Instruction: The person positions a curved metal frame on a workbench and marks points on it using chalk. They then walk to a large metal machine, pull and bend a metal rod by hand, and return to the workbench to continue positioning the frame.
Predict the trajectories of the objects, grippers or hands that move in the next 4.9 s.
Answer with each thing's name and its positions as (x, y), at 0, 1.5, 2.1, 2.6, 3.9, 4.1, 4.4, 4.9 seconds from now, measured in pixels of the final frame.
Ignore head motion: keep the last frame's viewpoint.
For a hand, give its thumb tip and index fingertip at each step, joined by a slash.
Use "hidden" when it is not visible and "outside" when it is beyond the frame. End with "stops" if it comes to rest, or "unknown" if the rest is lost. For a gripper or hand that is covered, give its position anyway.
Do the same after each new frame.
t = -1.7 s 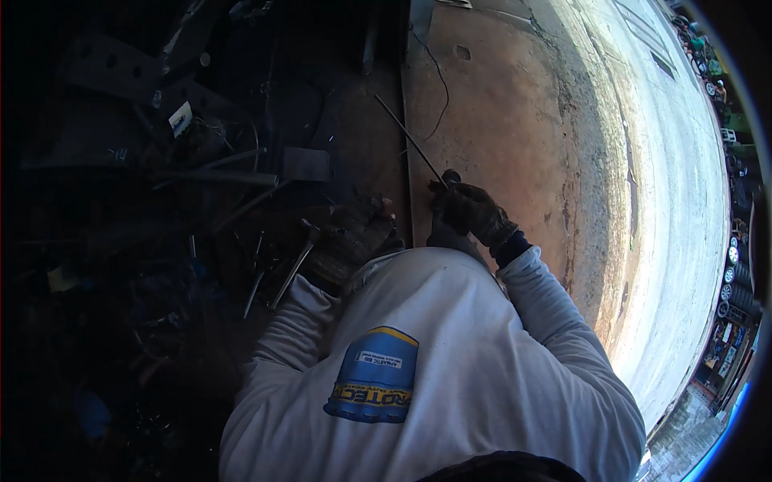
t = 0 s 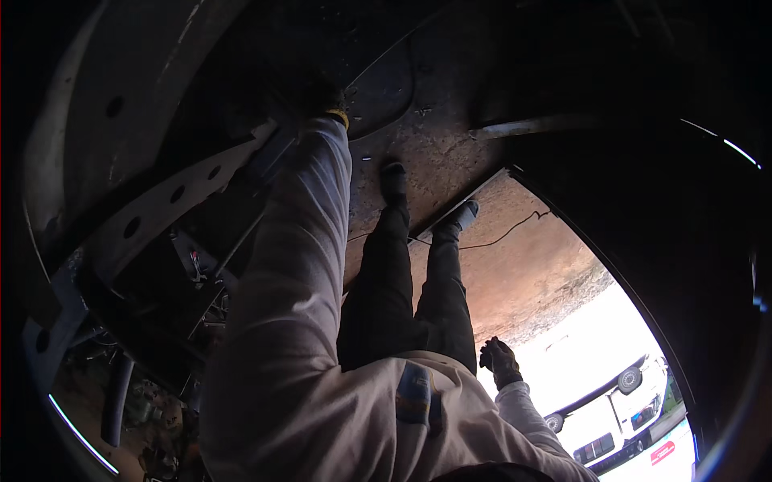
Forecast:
thin bendable metal rod: hidden (542, 329) (510, 323) hidden hidden hidden hidden hidden
long straight steel bar: hidden (610, 237) (526, 243) (504, 321) (514, 383) (505, 356) (533, 375) (122, 396)
left hand: (335, 78)/(333, 81) (467, 351)/(475, 333) (545, 255)/(559, 233) (519, 319)/(523, 285) (495, 410)/(548, 396) (499, 374)/(552, 355) (533, 389)/(553, 346) (177, 444)/(132, 348)
right hand: (492, 337)/(485, 340) (598, 307)/(608, 257) (526, 301)/(532, 262) (553, 370)/(526, 329) (547, 377)/(527, 343) (557, 353)/(534, 312) (529, 337)/(503, 300) (609, 271)/(586, 209)

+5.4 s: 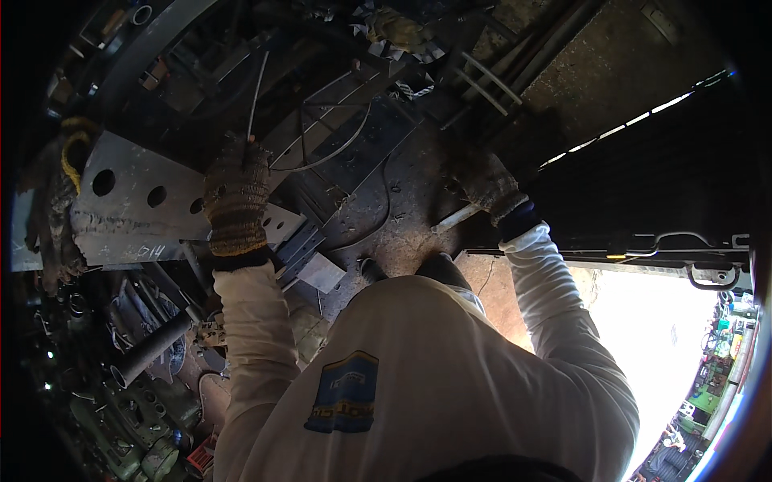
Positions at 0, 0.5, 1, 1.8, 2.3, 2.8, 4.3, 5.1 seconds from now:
thin bendable metal rod: hidden hidden (380, 105) (378, 111) (370, 122) (371, 107) (358, 91) (357, 87)
long straight steel bar: (251, 128) (265, 123) (259, 123) (266, 117) (267, 117) (272, 114) (265, 113) (266, 111)
left hand: (257, 146)/(247, 140) (266, 142)/(250, 138) (263, 144)/(248, 141) (268, 135)/(249, 132) (271, 145)/(258, 132) (272, 146)/(265, 136) (263, 147)/(255, 143) (266, 149)/(255, 143)
right hand: (444, 167)/(436, 146) (447, 168)/(435, 151) (424, 160)/(398, 151) (385, 143)/(378, 151) (350, 163)/(337, 157) (357, 136)/(344, 140) (354, 124)/(341, 131) (358, 111)/(343, 119)

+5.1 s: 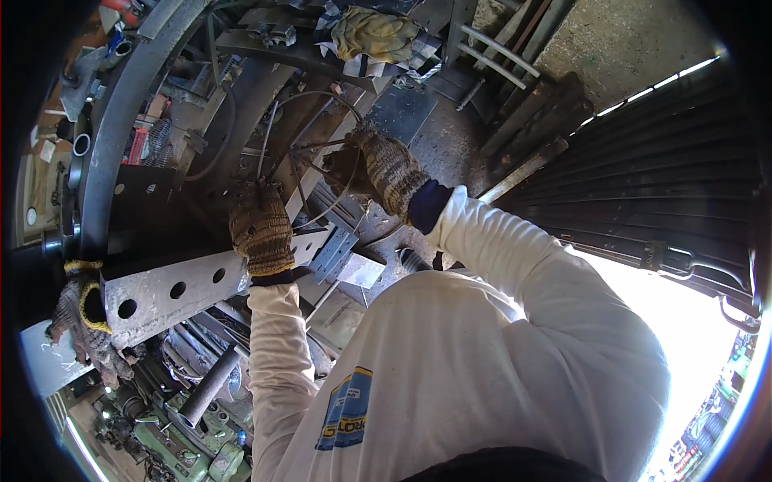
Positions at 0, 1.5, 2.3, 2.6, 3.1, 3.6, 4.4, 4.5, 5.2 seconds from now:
thin bendable metal rod: (350, 108) (388, 188) (425, 197) (436, 185) (448, 170) (448, 166) (420, 206) (421, 202) (401, 179)
long straight steel bar: (263, 152) (373, 189) (343, 203) (315, 320) (297, 426) (281, 369) hidden hidden hidden
left hand: (273, 192)/(261, 188) (379, 243)/(378, 235) (363, 227)/(363, 218) (364, 283)/(355, 266) (286, 431)/(277, 422) (278, 372)/(277, 370) (264, 401)/(251, 391) (287, 363)/(279, 347) (404, 225)/(383, 197)
right hand: (357, 137)/(344, 147) (393, 284)/(381, 253) (419, 127)/(413, 136) (422, 137)/(417, 136) (435, 99)/(430, 107) (435, 122)/(427, 109) (421, 131)/(415, 122) (402, 121)/(398, 129) (400, 141)/(388, 152)

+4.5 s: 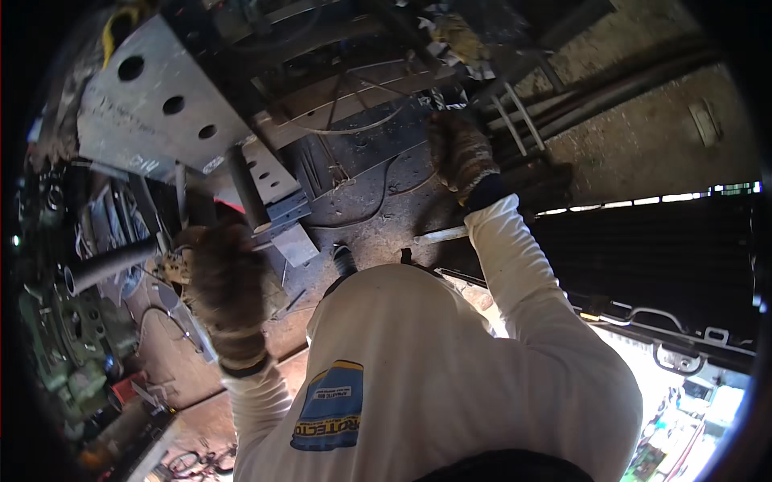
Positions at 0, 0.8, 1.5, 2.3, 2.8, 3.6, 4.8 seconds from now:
thin bendable metal rod: (417, 184) (421, 151) (441, 126) (419, 99) stops
left hand: (220, 251)/(222, 228) (402, 187)/(403, 152) (411, 191)/(405, 169) (368, 172)/(379, 154) (374, 155)/(384, 128) (363, 136)/(371, 117) (383, 144)/(387, 117)
right hand: (444, 114)/(437, 118) (436, 125)/(420, 127) (445, 108)/(418, 113) (434, 84)/(403, 91) (435, 80)/(411, 90) (405, 107)/(397, 102) (406, 103)/(395, 111)

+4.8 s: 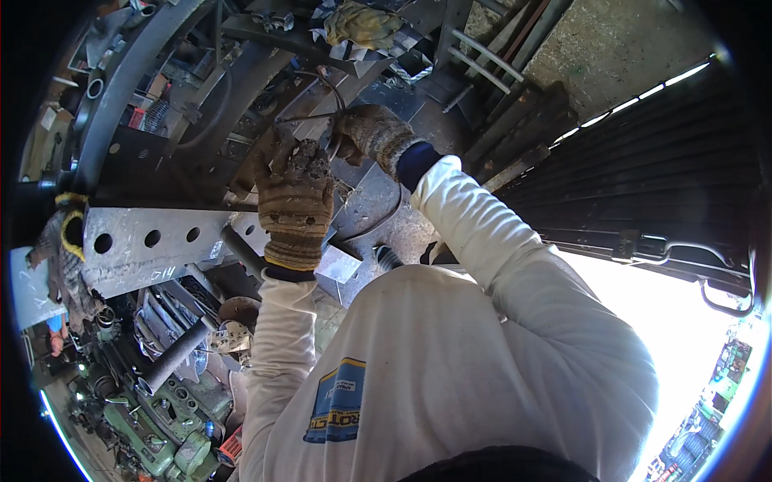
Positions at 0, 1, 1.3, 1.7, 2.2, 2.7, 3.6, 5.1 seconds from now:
thin bendable metal rod: (340, 111) (357, 125) (380, 147) (341, 202) (373, 117) (358, 112) (366, 125) (424, 425)
left hand: (330, 173)/(321, 147) (333, 200)/(323, 184) (356, 195)/(338, 186) (304, 195)/(286, 182) (347, 215)/(346, 200) (346, 201)/(332, 177) (333, 202)/(324, 195) (459, 428)/(456, 428)
right hand: (337, 118)/(333, 130) (355, 133)/(348, 142) (368, 130)/(365, 138) (351, 196)/(335, 175) (367, 130)/(361, 137) (353, 123)/(345, 128) (357, 123)/(357, 136) (372, 307)/(369, 302)

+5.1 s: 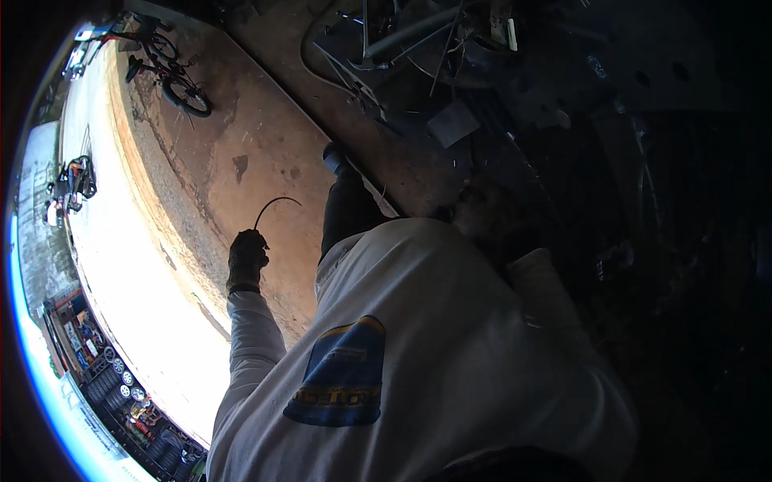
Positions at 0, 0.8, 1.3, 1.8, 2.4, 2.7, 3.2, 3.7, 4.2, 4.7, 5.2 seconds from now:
thin bendable metal rod: (270, 202) (246, 101) (245, 32) outside outside outside outside outside hidden hidden hidden
left hand: (264, 245)/(263, 241) (235, 137)/(234, 132) (210, 107)/(210, 104) outside outside outside unknown
right hand: (468, 187)/(465, 179) (289, 71)/(298, 68) (286, 19)/(295, 23) outside outside outside outside outside unknown

